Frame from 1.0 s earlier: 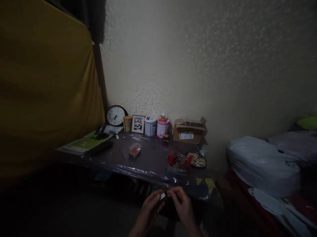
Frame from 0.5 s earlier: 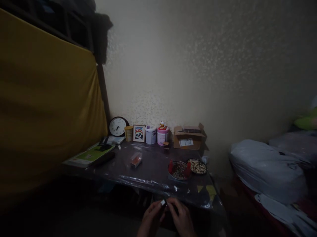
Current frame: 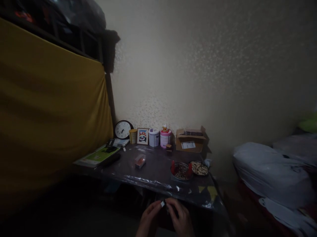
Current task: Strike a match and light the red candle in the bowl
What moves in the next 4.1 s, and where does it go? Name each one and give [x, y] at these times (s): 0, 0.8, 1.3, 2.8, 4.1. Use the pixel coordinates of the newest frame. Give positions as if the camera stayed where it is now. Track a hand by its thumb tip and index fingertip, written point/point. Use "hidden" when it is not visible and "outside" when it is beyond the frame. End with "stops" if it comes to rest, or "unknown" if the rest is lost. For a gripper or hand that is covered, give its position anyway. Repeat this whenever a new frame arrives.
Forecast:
small matchbox: [163, 204] [163, 202] [164, 203] [143, 212] [143, 212]
wooden matchstick: hidden [172, 200] [169, 199] [180, 175] [176, 163]
left hand: [160, 206]/[162, 204] [159, 204]/[163, 202] [160, 204]/[162, 203] [136, 223]/[140, 214] [139, 212]/[142, 212]
right hand: [168, 206]/[165, 204] [177, 207]/[172, 201] [176, 205]/[171, 204] [183, 177]/[182, 176] [180, 164]/[179, 165]

